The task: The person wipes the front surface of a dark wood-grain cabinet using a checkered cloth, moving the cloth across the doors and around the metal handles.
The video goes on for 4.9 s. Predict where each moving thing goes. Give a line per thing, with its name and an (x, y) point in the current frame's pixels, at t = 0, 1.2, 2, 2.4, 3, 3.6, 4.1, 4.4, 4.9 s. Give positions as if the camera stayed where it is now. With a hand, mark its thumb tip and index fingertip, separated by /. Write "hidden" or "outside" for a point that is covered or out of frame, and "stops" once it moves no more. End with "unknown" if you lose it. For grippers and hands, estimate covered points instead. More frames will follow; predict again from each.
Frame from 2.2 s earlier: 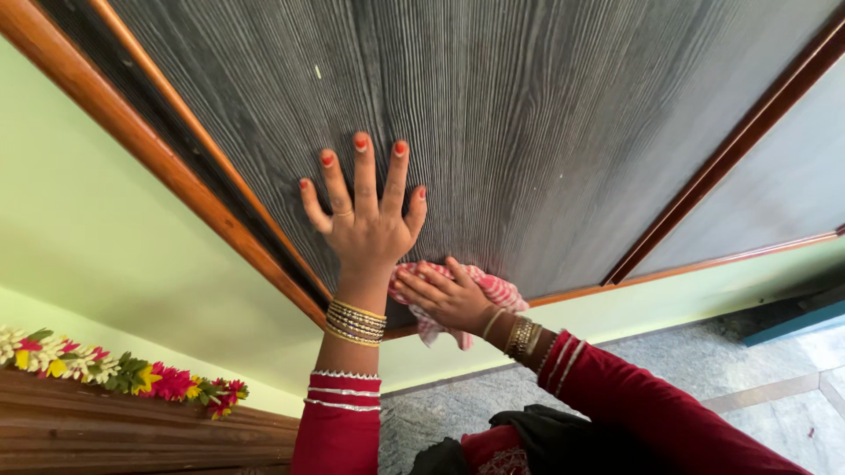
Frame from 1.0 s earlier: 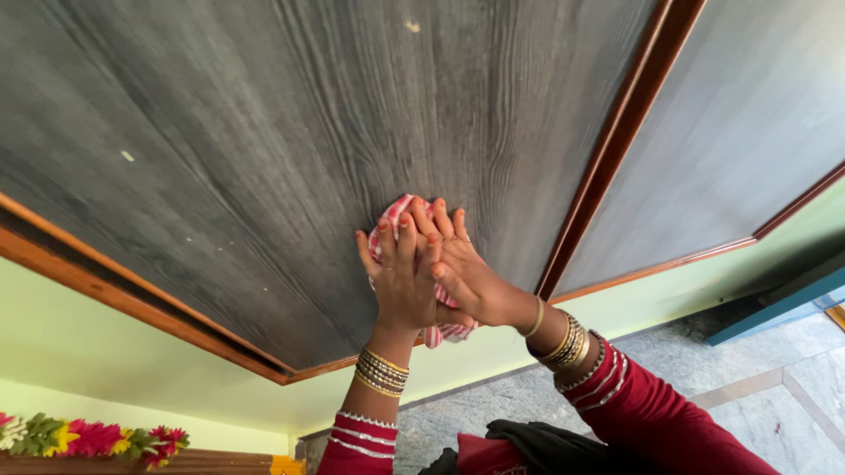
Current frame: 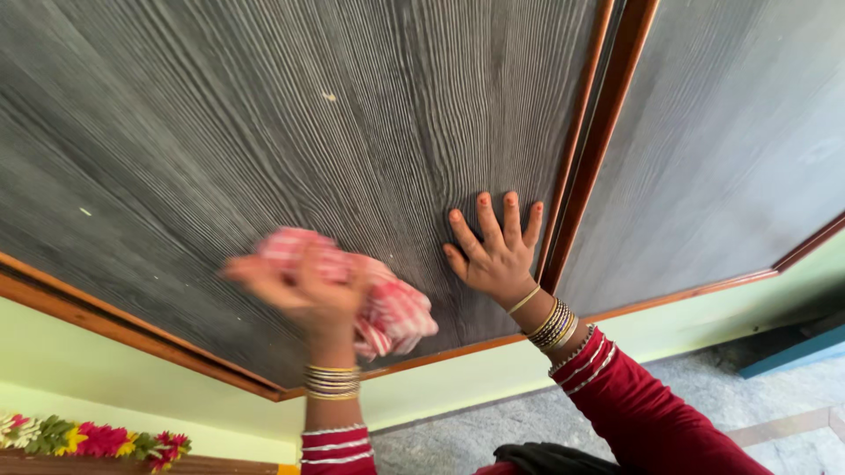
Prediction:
red and white checkered cloth: (354, 290) (340, 277) (337, 274) (294, 208) (328, 229) (338, 253) (328, 246) (317, 242) (297, 204)
left hand: (369, 265)/(306, 243) (379, 233)/(302, 208) (396, 234)/(375, 203) (329, 133)/(296, 76) (378, 166)/(351, 113) (377, 194)/(350, 154) (356, 179)/(323, 130) (345, 176)/(321, 121) (373, 124)/(346, 48)
right hand: (445, 243)/(452, 209) (452, 241)/(458, 210) (451, 239)/(456, 208) (451, 238)/(457, 207) (451, 240)/(457, 209) (491, 264)/(461, 245) (459, 308)/(419, 256) (378, 107)/(339, 12) (351, 28)/outside

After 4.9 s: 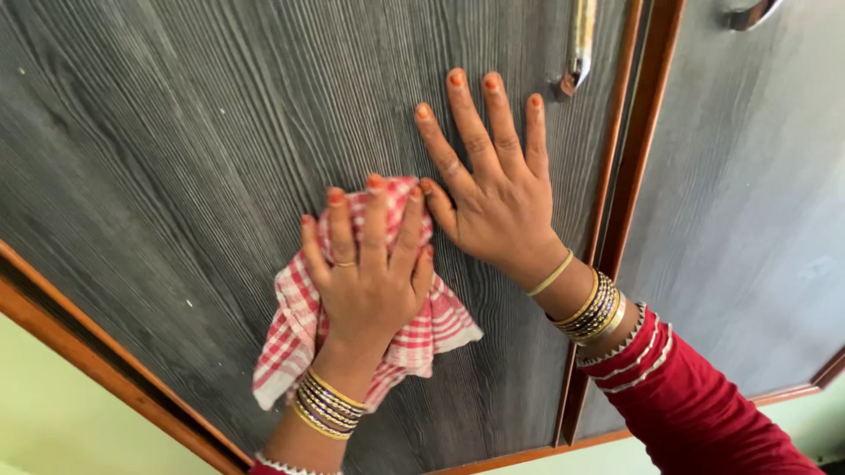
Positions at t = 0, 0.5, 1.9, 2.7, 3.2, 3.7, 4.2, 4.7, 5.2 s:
red and white checkered cloth: (363, 298) (321, 259) (148, 169) (194, 188) (278, 210) (159, 114) (275, 201) (159, 156) (20, 102)
left hand: (428, 237)/(415, 186) (380, 185)/(369, 122) outside (178, 88)/outside (371, 150)/(360, 74) outside (337, 100)/(296, 21) unknown
right hand: (419, 173)/(419, 104) (427, 177)/(424, 104) (459, 164)/(462, 93) (414, 60)/outside (407, 56)/outside (393, 60)/outside (368, 57)/outside (425, 52)/outside (426, 61)/outside

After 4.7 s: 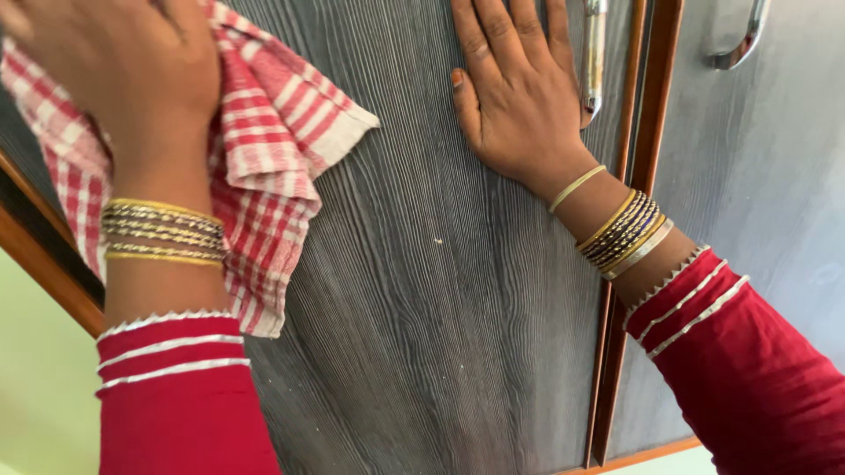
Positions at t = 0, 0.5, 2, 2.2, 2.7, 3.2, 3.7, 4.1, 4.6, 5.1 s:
red and white checkered cloth: (230, 182) (114, 144) (321, 229) (372, 250) (400, 277) (238, 318) (385, 291) (480, 308) (404, 316) (409, 350)
right hand: (460, 73)/outside (462, 81)/(480, 19) (442, 104)/(458, 1) (438, 101)/(462, 24) (449, 102)/(457, 25) (449, 109)/(460, 38) (449, 105)/(469, 56) (458, 103)/(486, 76) (473, 177)/(478, 107) (483, 183)/(481, 112)

